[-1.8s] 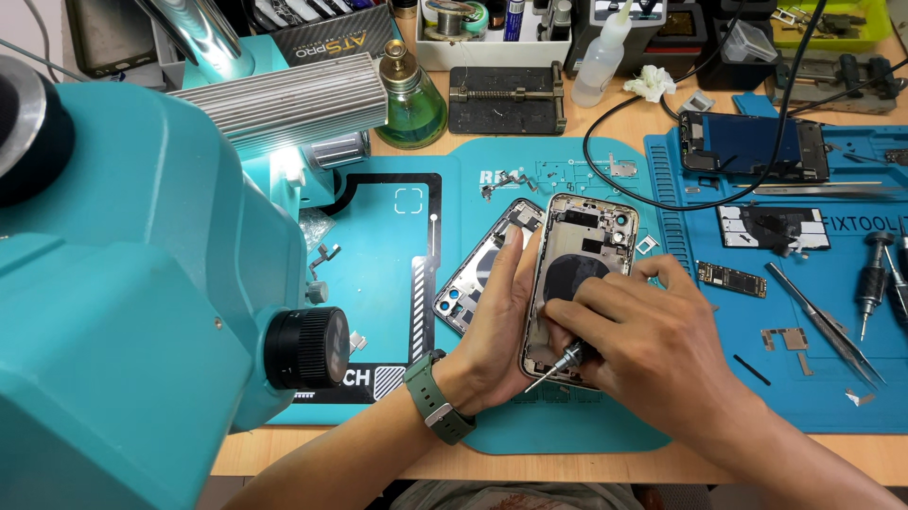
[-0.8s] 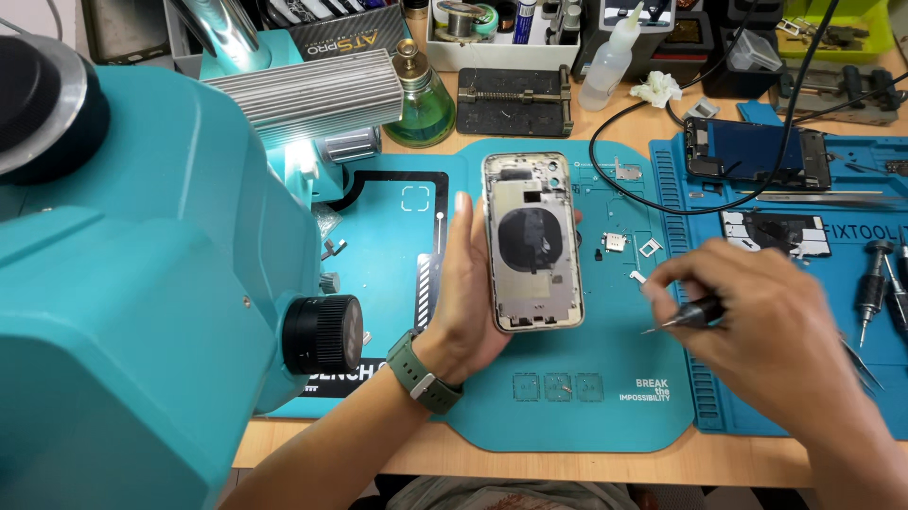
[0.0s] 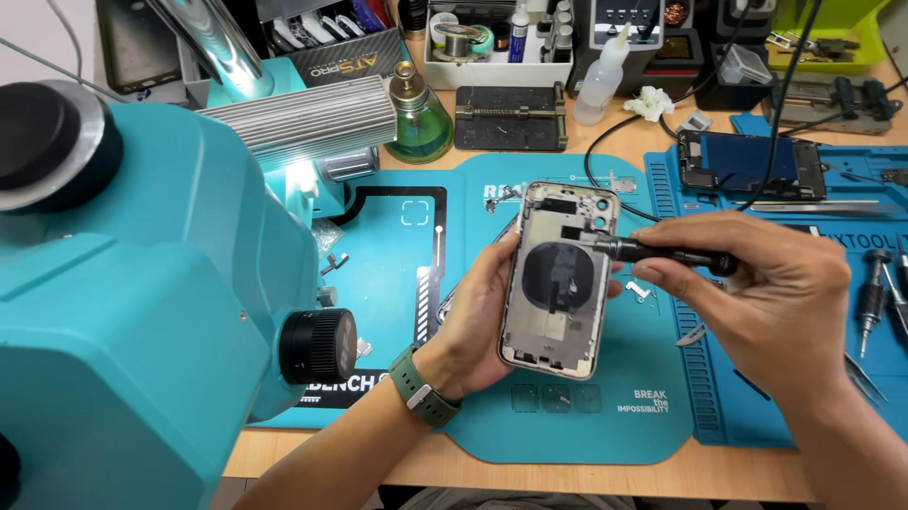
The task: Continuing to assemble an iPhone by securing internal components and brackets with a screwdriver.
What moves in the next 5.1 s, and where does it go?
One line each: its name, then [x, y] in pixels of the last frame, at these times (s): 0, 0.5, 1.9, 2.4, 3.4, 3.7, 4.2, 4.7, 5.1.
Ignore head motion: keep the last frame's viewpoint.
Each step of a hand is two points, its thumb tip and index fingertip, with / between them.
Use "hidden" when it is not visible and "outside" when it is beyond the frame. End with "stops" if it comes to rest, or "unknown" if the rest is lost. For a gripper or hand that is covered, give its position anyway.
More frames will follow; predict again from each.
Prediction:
silver iPhone back housing: [559, 280] [578, 302] [571, 297] [568, 295] stops
black precision screwdriver: [653, 254] [618, 297] [613, 298] [611, 301] [601, 293] [600, 293] [603, 298] [608, 289] [602, 295]
left hand: [523, 234]/[597, 237] [535, 256]/[593, 263] [529, 255]/[587, 259] [525, 254]/[593, 256] [523, 251]/[584, 251] [522, 251]/[585, 251] [525, 254]/[584, 252] [524, 257]/[586, 259] [521, 251]/[591, 248]
right hand: [646, 274]/[653, 244] [613, 317]/[620, 306] [613, 319]/[628, 281] [614, 322]/[624, 266] [601, 314]/[604, 292] [603, 311]/[604, 292] [610, 308]/[611, 277] [601, 323]/[645, 278] [613, 299]/[631, 252]

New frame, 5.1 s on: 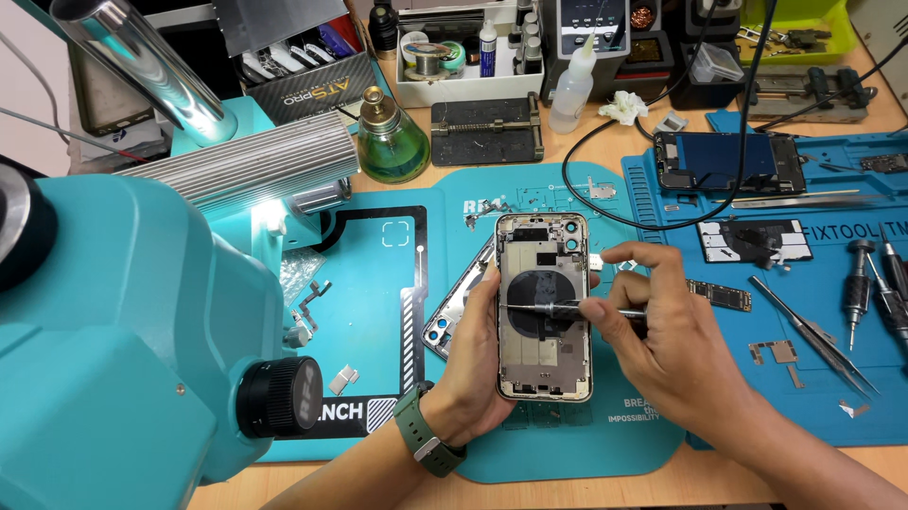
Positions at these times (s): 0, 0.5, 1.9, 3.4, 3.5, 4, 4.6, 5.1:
silver iPhone back housing: [543, 307] [544, 306] [536, 307] [513, 305] [530, 305] [542, 305] [531, 309] [544, 305]
left hand: [497, 272]/[568, 263] [496, 275]/[561, 273] [495, 278]/[553, 268] [472, 275]/[511, 268] [488, 273]/[536, 264] [495, 277]/[554, 268] [491, 277]/[537, 263] [499, 275]/[560, 265]
right hand: [592, 315]/[609, 265] [575, 342]/[618, 275] [566, 329]/[570, 307] [578, 329]/[563, 295] [573, 327]/[568, 299] [566, 335]/[561, 309] [575, 331]/[567, 300] [572, 336]/[567, 310]

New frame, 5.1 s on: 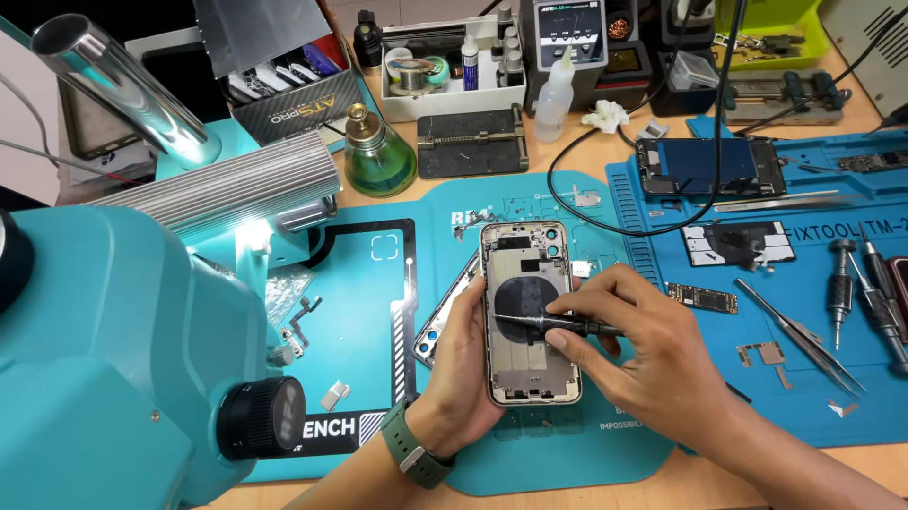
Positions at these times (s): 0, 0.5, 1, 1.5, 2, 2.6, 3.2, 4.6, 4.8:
silver iPhone back housing: [531, 313] [530, 314] [552, 324] [548, 326] [540, 319] [458, 265] [469, 267] [541, 320] [543, 319]
black precision screwdriver: [563, 323] [564, 317] [554, 375] [537, 391] [536, 368] [612, 337] [565, 376] [573, 304] [574, 303]
left hand: [486, 286]/[545, 274] [483, 285]/[542, 271] [496, 288]/[555, 281] [498, 290]/[558, 278] [488, 286]/[550, 278] [395, 249]/[468, 209] [407, 247]/[479, 214] [495, 286]/[557, 281] [496, 287]/[560, 281]
right hand: [558, 344]/[552, 319] [569, 335]/[567, 312] [534, 352]/[523, 329] [550, 364]/[520, 343] [557, 359]/[523, 348] [598, 327]/[592, 333] [583, 381]/[545, 360] [579, 319]/[582, 309] [580, 318]/[582, 308]

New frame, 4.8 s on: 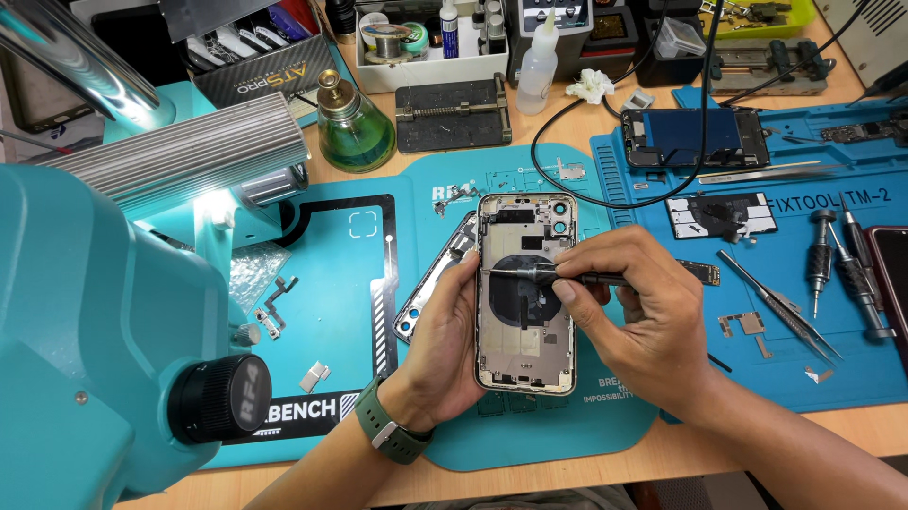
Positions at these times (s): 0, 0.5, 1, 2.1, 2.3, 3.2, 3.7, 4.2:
silver iPhone back housing: [526, 293] [527, 293] [521, 298] [505, 293] [496, 270] [526, 294] stops
black precision screwdriver: [558, 275] [560, 275] [557, 277] [589, 269] [574, 267] [561, 271] [561, 272] [570, 267]
left hand: [478, 262]/[544, 254] [478, 261]/[544, 254] [476, 266]/[539, 254] [466, 288]/[457, 266] [521, 287]/[490, 253] [481, 267]/[542, 259] [484, 268]/[536, 252] [483, 265]/[540, 252]
right hand: [564, 290]/[566, 280] [563, 291]/[566, 280] [573, 280]/[578, 241] [588, 286]/[596, 223] [586, 290]/[578, 222] [561, 296]/[570, 275] [562, 293]/[549, 259] [565, 286]/[554, 258]

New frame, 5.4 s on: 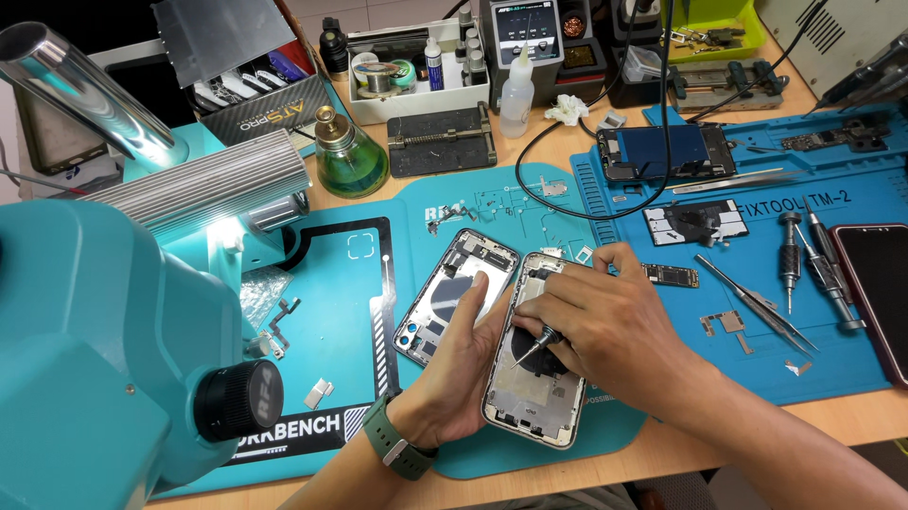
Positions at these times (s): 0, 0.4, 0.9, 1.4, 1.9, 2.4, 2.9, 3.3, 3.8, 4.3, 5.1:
silver iPhone back housing: [543, 350] [544, 357] [517, 352] [378, 271] [362, 304] [357, 295] [350, 301] stops
black iPhone back housing: [454, 296] [454, 296] [454, 296] [454, 296] [454, 296] [454, 296] [454, 296] [468, 300] [487, 295] [505, 287] [543, 318]
black precision screwdriver: [548, 336] [539, 337] [569, 319] [617, 258] [586, 279] [573, 287] [590, 271] [602, 264] [622, 263] [587, 288] [579, 297]
left hand: [489, 278]/[566, 283] [497, 283]/[568, 293] [483, 279]/[553, 306] [404, 267]/[388, 230] [410, 325]/[339, 253] [382, 313]/[325, 251] [426, 315]/[380, 251] [483, 346]/[429, 258] [527, 327]/[470, 285] [515, 296]/[487, 292] [505, 335]/[545, 272]
right hand: [554, 314]/[534, 323] [535, 324]/[529, 325] [558, 336]/[550, 314] [591, 277]/[593, 272] [569, 299]/[569, 290] [561, 300]/[561, 293] [571, 287]/[575, 281] [579, 277]/[586, 271] [589, 268]/[593, 278] [560, 293]/[564, 299] [562, 308]/[565, 295]

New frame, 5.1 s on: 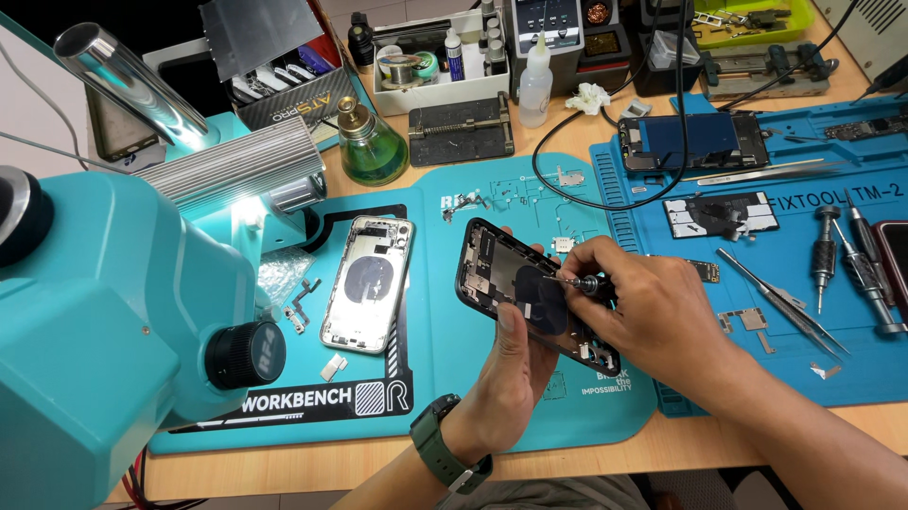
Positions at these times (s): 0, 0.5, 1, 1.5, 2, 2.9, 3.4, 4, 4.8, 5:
black iPhone back housing: [538, 297] [541, 300] [545, 304] [560, 351] [560, 358] [551, 339] [506, 345] [486, 311] [495, 307] [496, 309]
black precision screwdriver: [589, 285] [588, 283] [600, 282] [605, 294] [604, 302] [605, 260] [620, 254] [613, 245] [602, 252] [600, 247]
left hand: [506, 316]/[553, 258] [518, 322]/[568, 266] [515, 326]/[538, 259] [394, 344]/[511, 316] [558, 318]/[556, 327] [539, 304]/[531, 329] [504, 310]/[503, 327] [471, 276]/[470, 295] [479, 280]/[478, 295] [479, 281]/[479, 294]
right hand: [570, 295]/[574, 282] [568, 294]/[574, 284] [567, 286]/[597, 294] [572, 310]/[571, 314] [574, 319]/[576, 328] [572, 276]/[570, 285] [589, 271]/[581, 270] [601, 263]/[605, 240] [597, 267]/[606, 250] [593, 263]/[605, 244]

